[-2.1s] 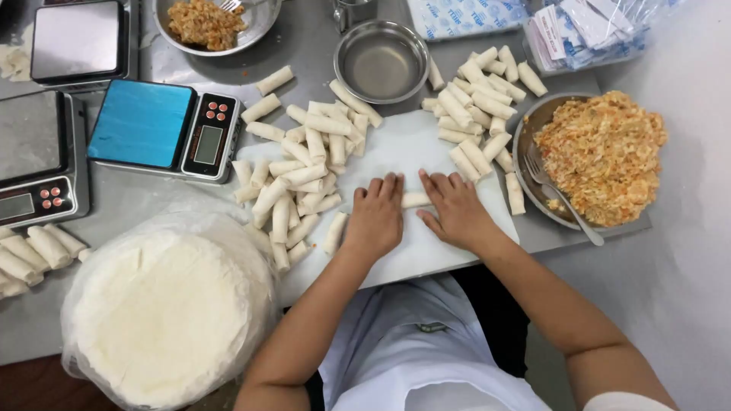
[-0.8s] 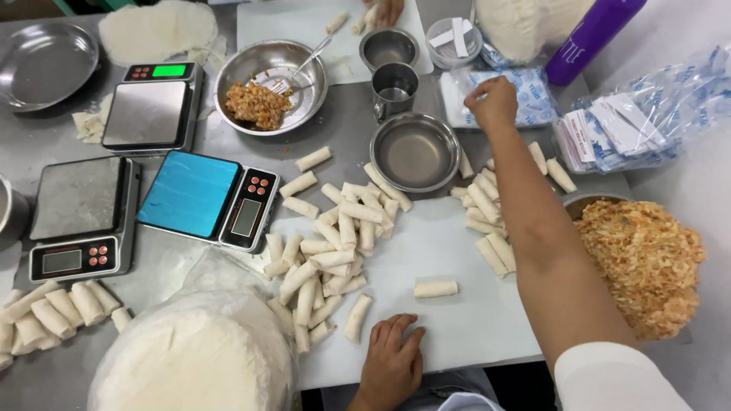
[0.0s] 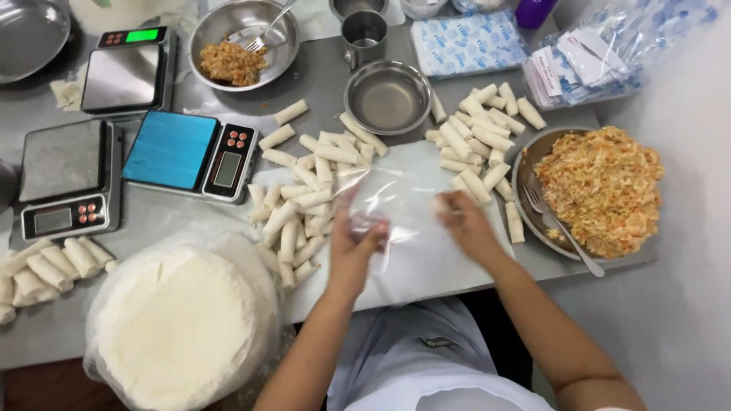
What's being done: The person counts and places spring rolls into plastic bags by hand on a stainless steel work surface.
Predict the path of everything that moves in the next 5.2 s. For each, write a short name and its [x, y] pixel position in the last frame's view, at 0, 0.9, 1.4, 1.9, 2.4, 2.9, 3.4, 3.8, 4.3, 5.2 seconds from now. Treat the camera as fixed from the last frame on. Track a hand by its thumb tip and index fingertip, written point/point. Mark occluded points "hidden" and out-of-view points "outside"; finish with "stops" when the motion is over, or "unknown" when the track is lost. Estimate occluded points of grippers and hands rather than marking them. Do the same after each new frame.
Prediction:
clear plastic bag: [400, 217] [371, 233] [371, 233] [371, 233] [371, 233] [371, 233] [395, 236] [430, 223] [419, 232] [420, 225]
bunch of spring rolls: hidden [334, 237] [300, 252] [300, 232] [305, 228] [333, 229] [475, 209] [531, 239] [471, 271] [469, 254]
left hand: [385, 226]/[351, 188] [343, 232]/[340, 213] [294, 242]/[290, 228] [309, 222]/[292, 208] [306, 221]/[287, 207] [340, 234]/[313, 212] [402, 277]/[401, 275] [433, 271]/[441, 262] [442, 272]/[455, 242] [467, 283]/[493, 263]
right hand: [439, 213]/[440, 198] [344, 255]/[338, 227] [315, 235]/[312, 209] [332, 185]/[334, 167] [323, 172]/[326, 145] [364, 234]/[360, 201] [476, 227]/[502, 183] [531, 263]/[562, 214] [470, 290]/[481, 251] [469, 286]/[492, 249]

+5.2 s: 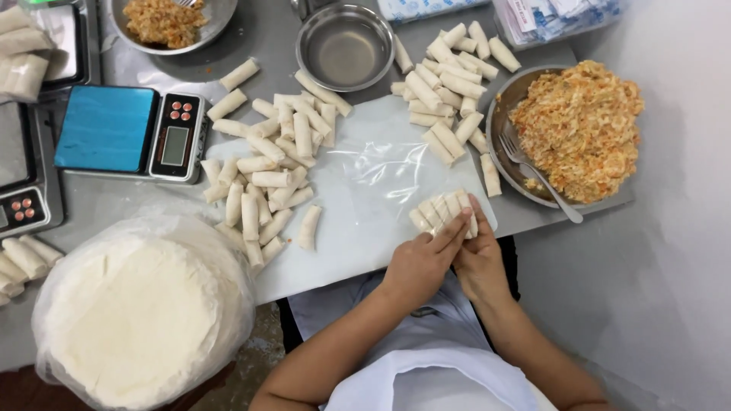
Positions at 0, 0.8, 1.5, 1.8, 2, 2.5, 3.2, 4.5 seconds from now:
clear plastic bag: [388, 188] [401, 192] [455, 259] [346, 226] [314, 218] [390, 232] [391, 250] [378, 230]
bunch of spring rolls: [445, 215] [427, 215] [424, 252] [311, 243] [284, 242] [365, 243] [369, 258] [369, 236]
spring roll: [437, 148] [437, 148] [437, 148] [437, 148] [443, 144] [411, 206] [399, 236] [363, 204]
spring roll: hidden hidden hidden hidden hidden [433, 152] [433, 152] [391, 155]
left hand: [442, 245]/[468, 222] [456, 252]/[480, 240] [397, 239]/[418, 221] [278, 226]/[305, 199] [241, 228]/[273, 195] [326, 218]/[367, 196] [339, 222]/[385, 209] [284, 187]/[287, 183]
right hand: [447, 247]/[469, 208] [446, 227]/[462, 185] [431, 273]/[419, 217] [453, 152]/[461, 153] [442, 153]/[455, 137] [427, 220]/[420, 197] [429, 246]/[411, 219] [402, 147]/[388, 144]

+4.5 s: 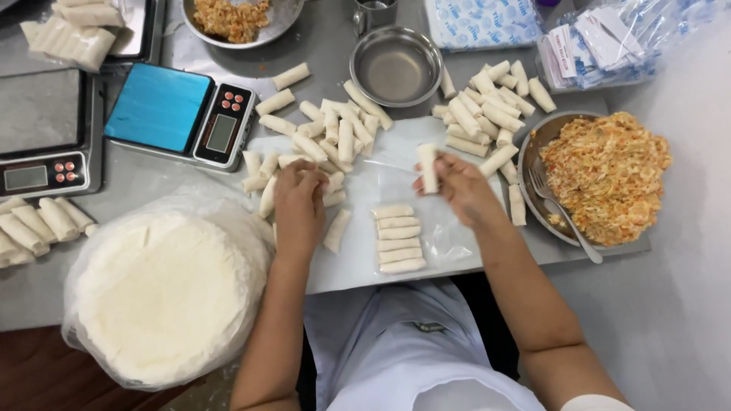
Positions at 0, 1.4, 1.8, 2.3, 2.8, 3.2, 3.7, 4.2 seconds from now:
bunch of spring rolls: hidden [315, 206] [295, 207] [304, 215] [317, 211] [340, 211] [304, 228] [328, 220]
left hand: [321, 184]/[324, 181] [309, 192]/[309, 175] [300, 192]/[288, 177] [293, 201]/[285, 189] [313, 203]/[301, 183] [343, 211]/[321, 185] [303, 220]/[283, 199] [329, 220]/[307, 196]
right hand: [439, 162]/[425, 157] [325, 206]/[321, 182] [317, 158]/[314, 131] [293, 167]/[298, 152] [349, 185]/[342, 170] [368, 214]/[362, 179] [328, 118]/[322, 119] [369, 207]/[367, 180]

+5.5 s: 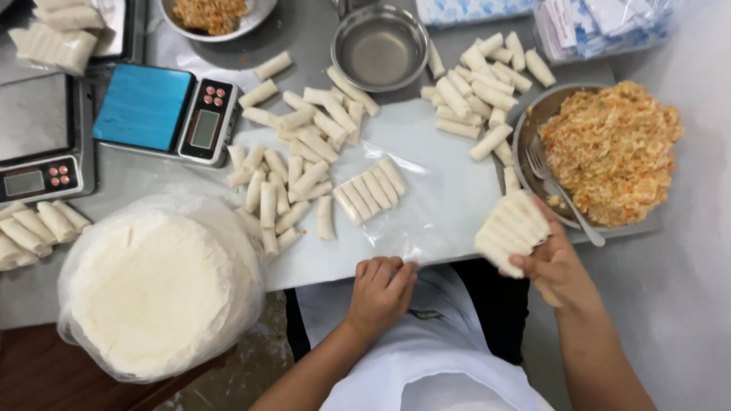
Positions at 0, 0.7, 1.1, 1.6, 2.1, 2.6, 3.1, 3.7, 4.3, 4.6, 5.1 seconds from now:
clear plastic bag: [386, 211] [392, 217] [391, 221] [393, 227] [396, 227] [397, 227] [396, 231] [402, 247] stops
bunch of spring rolls: [513, 232] [439, 264] [424, 260] [411, 249] stops
left hand: [416, 276]/[415, 264] [410, 270]/[410, 270] [412, 279]/[414, 278] [423, 290]/[424, 291] [425, 294]/[424, 293] [412, 296]/[415, 301] [413, 303]/[421, 309] [332, 191]/[310, 170] [375, 174]/[370, 153] [377, 178]/[376, 159] [386, 176]/[383, 157]
right hand: [514, 258]/[533, 200] [440, 287]/[460, 241] [434, 276]/[443, 242] [429, 269]/[439, 235] [428, 269]/[436, 228] [422, 277]/[445, 228] [426, 264]/[427, 215] [439, 105]/[460, 83] [376, 183]/[377, 170] [447, 128]/[451, 106] [423, 146]/[420, 129]

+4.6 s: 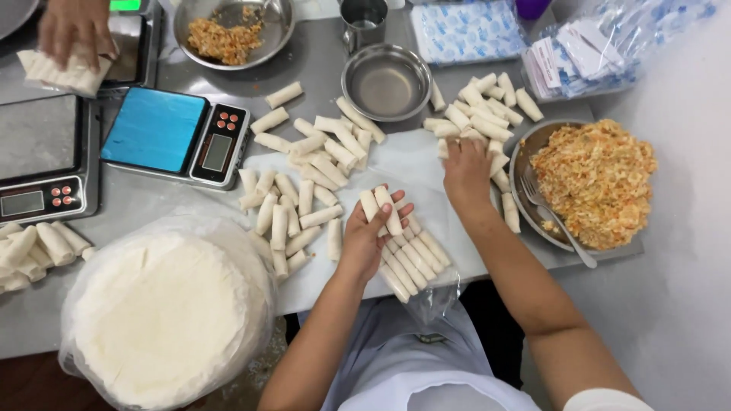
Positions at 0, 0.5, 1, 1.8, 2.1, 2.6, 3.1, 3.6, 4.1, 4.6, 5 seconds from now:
clear plastic bag: [408, 204] [408, 204] [408, 204] [408, 204] [408, 204] [408, 204] [408, 204] [408, 204] [427, 195] [454, 224] [462, 222]
bunch of spring rolls: [380, 210] [384, 209] [386, 221] [364, 231] [355, 235] [301, 250] [358, 243] [530, 191] [542, 209] [566, 231] [484, 301]
left hand: [389, 205]/[386, 187] [395, 203]/[391, 186] [385, 217]/[380, 203] [372, 225]/[364, 213] [359, 229]/[351, 216] [299, 240]/[291, 224] [355, 237]/[345, 217] [447, 255]/[430, 247] [410, 167]/[420, 167] [447, 249]/[458, 217] [456, 243]/[470, 232]
right hand: [447, 160]/[451, 141] [428, 177]/[425, 161] [403, 213]/[405, 190] [391, 224]/[390, 202] [374, 237]/[379, 214] [325, 183]/[327, 162] [385, 238]/[386, 211] [527, 209]/[559, 173] [548, 228]/[575, 195] [566, 252]/[601, 214] [503, 323]/[481, 261]

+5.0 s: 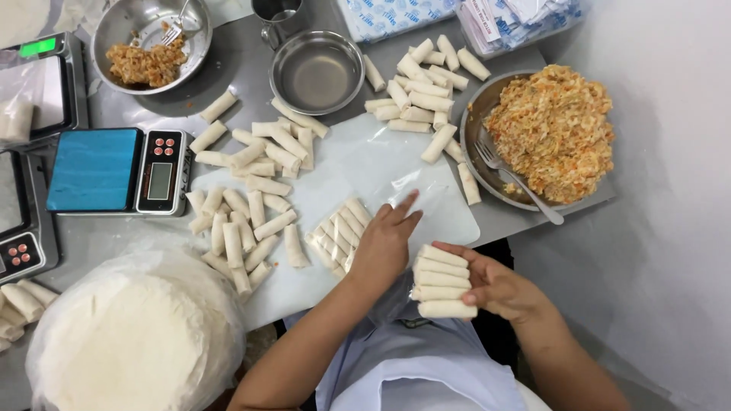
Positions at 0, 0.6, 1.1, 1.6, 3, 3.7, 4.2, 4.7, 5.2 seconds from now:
clear plastic bag: [409, 205] [409, 197] [452, 224] [427, 240] [304, 242] [362, 253] [312, 246] [309, 244] [361, 245]
bunch of spring rolls: [443, 282] [453, 221] [440, 208] [429, 230] [269, 263] [336, 262] [289, 255] [283, 253] [333, 255]
spring roll: [439, 143] [439, 143] [439, 143] [439, 143] [434, 147] [377, 232] [395, 205] [395, 205] hidden
spring roll: hidden hidden hidden hidden hidden hidden hidden [415, 118] [372, 228]
left hand: [406, 229]/[418, 215] [440, 260]/[463, 227] [456, 326]/[510, 312] [354, 215]/[344, 205] [231, 258]/[255, 227] [297, 242]/[333, 219] [243, 244]/[273, 213] [236, 246]/[264, 214] [288, 238]/[322, 212]
right hand: [462, 302]/[437, 241] [460, 246]/[474, 212] [432, 238]/[479, 182] [427, 263]/[461, 196] [434, 148]/[431, 141] [386, 232]/[373, 216] [414, 109]/[424, 82] [421, 124]/[419, 108] [384, 229]/[371, 220]

